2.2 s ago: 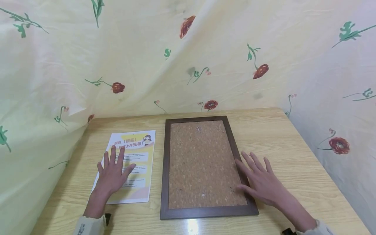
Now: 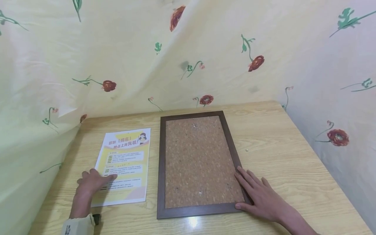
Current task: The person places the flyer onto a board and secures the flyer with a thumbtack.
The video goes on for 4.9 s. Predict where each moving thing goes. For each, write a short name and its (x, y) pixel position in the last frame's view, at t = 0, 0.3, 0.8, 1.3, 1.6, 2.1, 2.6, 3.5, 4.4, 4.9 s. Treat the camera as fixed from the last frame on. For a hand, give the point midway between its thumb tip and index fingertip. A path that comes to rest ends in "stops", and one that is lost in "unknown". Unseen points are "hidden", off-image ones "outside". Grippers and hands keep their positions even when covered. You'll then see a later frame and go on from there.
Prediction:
yellow and white printed flyer: (121, 164) (120, 165) (122, 166) (121, 166) (118, 164) (115, 159) (122, 150) (144, 147) (166, 147) (175, 148)
left hand: (111, 175) (109, 175) (102, 176) (101, 172) (97, 170) (90, 165) (102, 160) (124, 156) (144, 156) (153, 155)

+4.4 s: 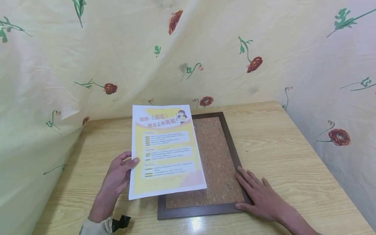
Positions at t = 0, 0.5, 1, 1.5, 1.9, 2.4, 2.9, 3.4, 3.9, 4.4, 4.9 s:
yellow and white printed flyer: (165, 148) (175, 148) (185, 149) (192, 150) (197, 148) (200, 149) (200, 150) (200, 155) stops
left hand: (144, 156) (153, 155) (164, 156) (172, 155) (178, 153) (181, 153) (182, 153) (183, 158) stops

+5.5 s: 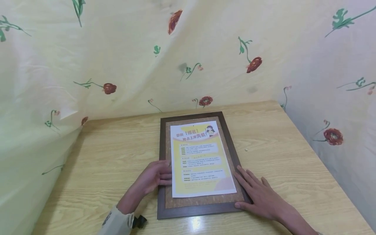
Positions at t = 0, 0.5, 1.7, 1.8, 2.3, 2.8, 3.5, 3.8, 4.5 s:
left hand: (178, 164) (170, 166) (165, 180) (168, 183) (177, 194) (178, 197) unknown

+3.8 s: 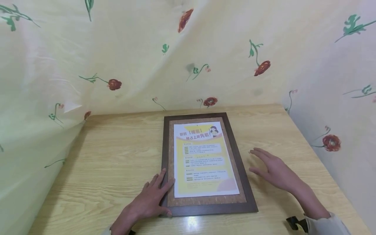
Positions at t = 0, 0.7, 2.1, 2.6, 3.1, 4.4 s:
small metal thumbtack: (250, 152) (250, 152) (250, 152) (249, 152) (249, 153) (254, 140)
right hand: (256, 160) (256, 151) (254, 152) (255, 153) (255, 153) (261, 141)

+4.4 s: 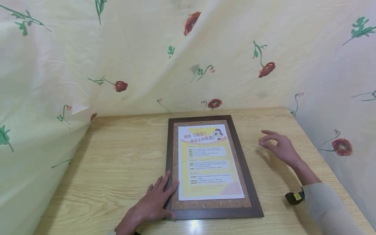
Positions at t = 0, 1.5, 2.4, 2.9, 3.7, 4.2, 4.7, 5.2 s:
small metal thumbtack: (259, 142) (225, 120) (208, 116) (203, 115) (202, 116) (201, 123) (201, 126) (201, 127)
right hand: (266, 144) (233, 120) (215, 116) (209, 114) (208, 113) (207, 119) (207, 122) (207, 124)

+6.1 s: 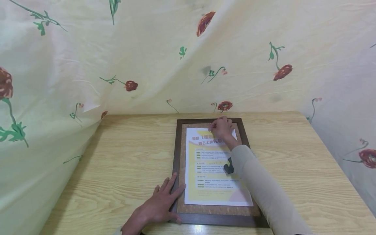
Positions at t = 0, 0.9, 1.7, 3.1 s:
right hand: (216, 128) (217, 129) (220, 126) (255, 127)

